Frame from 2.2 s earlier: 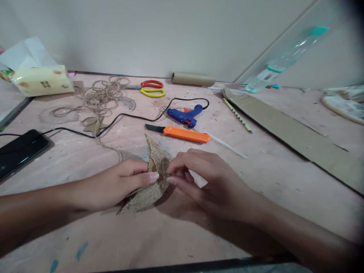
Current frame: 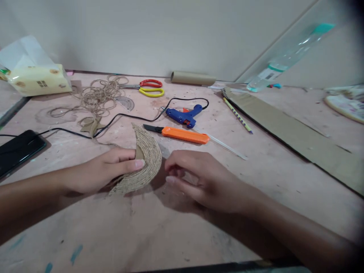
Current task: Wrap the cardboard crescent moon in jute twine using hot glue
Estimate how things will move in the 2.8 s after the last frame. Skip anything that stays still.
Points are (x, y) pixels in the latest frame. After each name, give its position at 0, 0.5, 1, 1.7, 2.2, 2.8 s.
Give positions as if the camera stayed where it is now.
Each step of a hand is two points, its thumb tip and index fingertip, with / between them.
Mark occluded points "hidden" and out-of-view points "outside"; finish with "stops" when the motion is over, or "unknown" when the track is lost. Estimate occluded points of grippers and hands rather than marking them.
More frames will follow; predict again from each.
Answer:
twine-wrapped cardboard crescent moon: (147, 164) (148, 169) (150, 175) (151, 174) (150, 173) (153, 193)
orange utility knife: (180, 134) (180, 134) (180, 134) (180, 134) (180, 134) (175, 110)
left hand: (157, 168)/(151, 176) (155, 174)/(150, 183) (154, 175)/(152, 188) (156, 179)/(152, 189) (143, 183)/(148, 141) (133, 220)/(142, 195)
right hand: (170, 174)/(167, 177) (168, 175)/(169, 183) (157, 173)/(168, 181) (177, 165)/(181, 175) unknown

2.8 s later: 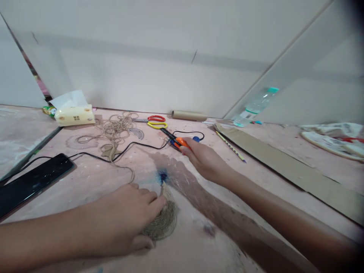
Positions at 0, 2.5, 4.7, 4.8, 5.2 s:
twine-wrapped cardboard crescent moon: (164, 218) (145, 190) (140, 179) (140, 181) (137, 186)
orange utility knife: (179, 142) (186, 127) stops
scissors with red and yellow handles: (152, 121) (221, 213) (203, 216) (204, 218) (204, 220)
left hand: (146, 248)/(154, 220) (157, 195)/(165, 201) (161, 206)/(162, 202) unknown
right hand: (181, 145)/(177, 145) (213, 210)/(215, 209) (195, 216)/(209, 215) (195, 218)/(211, 217) (196, 217)/(214, 219)

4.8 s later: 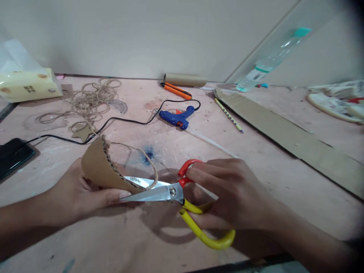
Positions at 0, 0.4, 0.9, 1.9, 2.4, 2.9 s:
twine-wrapped cardboard crescent moon: (104, 168) (100, 176) (103, 180) (119, 200) (117, 193) (117, 193)
scissors with red and yellow handles: (189, 198) (189, 201) (182, 199) (199, 152) (156, 101) (131, 84)
right hand: (179, 198)/(196, 196) (180, 198)/(200, 199) (173, 200)/(183, 190) (184, 155)/(198, 157) (156, 106)/(164, 105) (132, 89)/(128, 84)

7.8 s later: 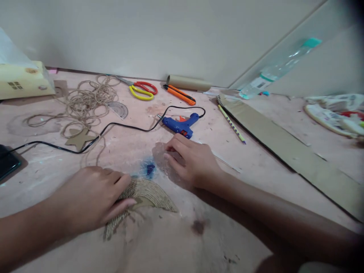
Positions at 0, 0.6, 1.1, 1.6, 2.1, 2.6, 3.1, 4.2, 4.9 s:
left hand: (127, 197)/(114, 195) (128, 198)/(116, 199) (126, 195)/(115, 198) (128, 192)/(118, 197) (129, 189)/(122, 198) (133, 184)/(124, 195) (132, 185)/(122, 197) (130, 185)/(121, 195) (131, 185)/(122, 194)
right hand: (168, 153)/(166, 151) (166, 150)/(167, 154) (165, 157)/(165, 159) (170, 154)/(168, 152) (170, 152)/(170, 155) (160, 151)/(157, 153) (164, 155)/(164, 159) (166, 164)/(163, 168) (163, 164)/(167, 171)

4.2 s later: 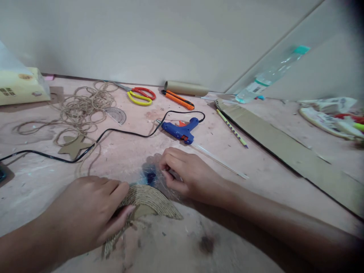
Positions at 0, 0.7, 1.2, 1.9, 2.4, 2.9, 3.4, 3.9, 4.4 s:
left hand: (128, 197)/(118, 208) (129, 197)/(119, 207) (128, 198)/(117, 210) (129, 196)/(119, 208) (128, 199)/(120, 205) (129, 200)/(121, 206) (128, 198)/(120, 209) (113, 187)/(110, 197) (114, 180)/(112, 185)
right hand: (166, 172)/(164, 177) (164, 172)/(169, 179) (164, 171)/(164, 178) (163, 179)/(165, 180) unknown

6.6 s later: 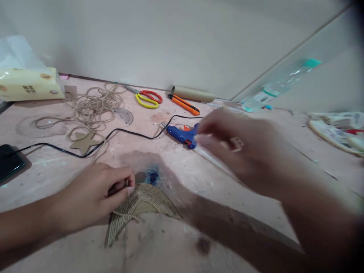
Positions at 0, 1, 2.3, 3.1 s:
right hand: (173, 143)/(181, 143) (162, 153)/(168, 156) (168, 156)/(174, 162) (172, 157)/(168, 159)

